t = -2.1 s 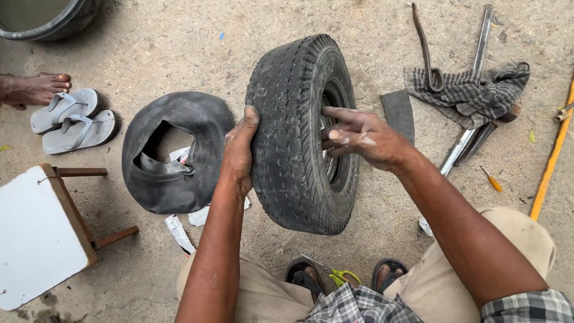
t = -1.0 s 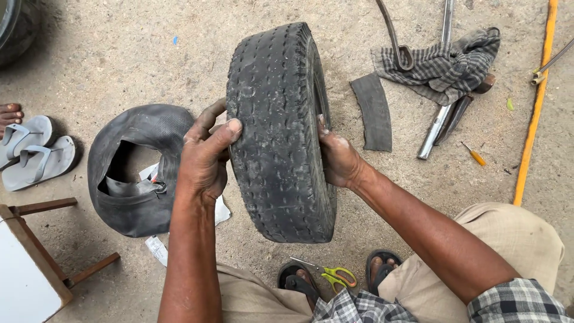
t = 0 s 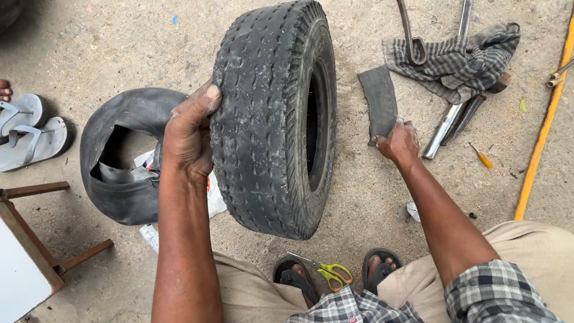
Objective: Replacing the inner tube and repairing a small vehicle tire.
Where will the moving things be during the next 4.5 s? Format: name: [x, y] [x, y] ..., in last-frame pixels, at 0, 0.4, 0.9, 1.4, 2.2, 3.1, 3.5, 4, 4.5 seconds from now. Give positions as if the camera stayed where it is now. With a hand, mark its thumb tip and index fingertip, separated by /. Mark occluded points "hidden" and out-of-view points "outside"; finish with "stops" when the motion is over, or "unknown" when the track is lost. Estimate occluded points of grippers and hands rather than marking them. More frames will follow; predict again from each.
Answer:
dark rubber strip: [381, 105] [379, 103] [395, 78] [380, 85] [325, 126] [349, 144] [341, 130] [325, 139] [305, 120]
left hand: [216, 94]/[229, 76] [210, 92]/[225, 77] [211, 90]/[228, 77] [211, 89]/[230, 74] [217, 91]/[234, 80] [221, 92]/[235, 77] [210, 89]/[231, 82] stops
right hand: [379, 139]/[392, 128] [392, 119]/[401, 126] [437, 96]/[436, 93] [411, 102]/[405, 98] [344, 86]/[350, 71] [391, 127]/[396, 106] [379, 156]/[391, 147] [347, 153]/[348, 123] [338, 148]/[324, 100]

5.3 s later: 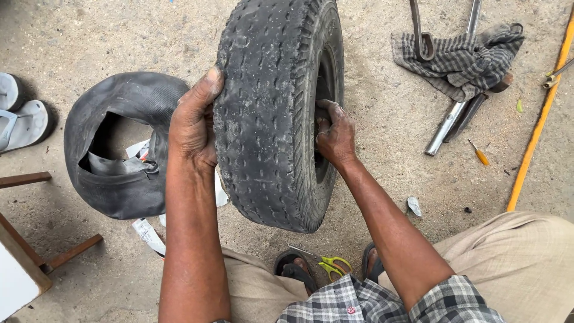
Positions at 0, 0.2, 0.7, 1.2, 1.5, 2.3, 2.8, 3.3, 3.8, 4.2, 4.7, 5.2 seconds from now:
small black tire with metal rim: [278, 110] [278, 109] [278, 109] [281, 107] [285, 107] [295, 104] [303, 111] [306, 106] [305, 104] [299, 108] [310, 118] [291, 111]
left hand: [215, 77]/[233, 72] [213, 78]/[232, 76] [213, 78]/[232, 74] [222, 77]/[238, 67] [222, 78]/[242, 66] [241, 77]/[256, 63] [250, 80]/[262, 58] [258, 76]/[263, 59] [254, 78]/[266, 57] [248, 87]/[254, 64] [282, 94]/[282, 63] [261, 91]/[264, 67]
right hand: [324, 120]/[320, 103] [322, 122]/[323, 105] [324, 123]/[320, 104] [347, 154]/[323, 115] [328, 143]/[320, 125] [312, 150]/[320, 144] [313, 149]/[297, 141] [332, 132]/[332, 114] [325, 144]/[328, 124] [344, 136]/[327, 137] [323, 157]/[301, 140] [299, 155]/[288, 132]

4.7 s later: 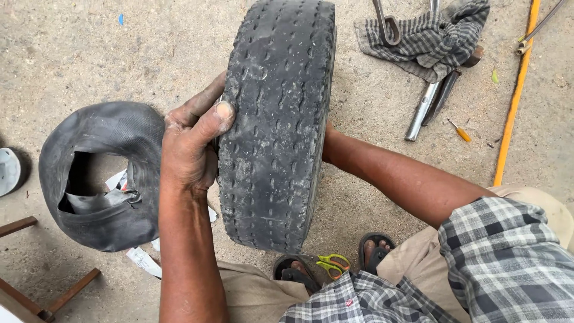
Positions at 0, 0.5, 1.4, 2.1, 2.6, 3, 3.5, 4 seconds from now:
small black tire with metal rim: [276, 123] [256, 118] [256, 110] [305, 132] [313, 139] [316, 136] [324, 142] [318, 141]
left hand: [229, 110]/[229, 74] [207, 111]/[212, 80] [204, 92]/[213, 63] [264, 111]/[264, 78] [277, 118]/[270, 86] [282, 114]/[275, 83] [295, 119]/[282, 88] [286, 117]/[275, 88]
right hand: [301, 157]/[276, 144] [277, 159]/[262, 137] [288, 157]/[287, 150] [267, 146]/[272, 134] [292, 140]/[294, 129] [289, 153]/[289, 142] [281, 157]/[278, 149] [294, 148]/[287, 143]

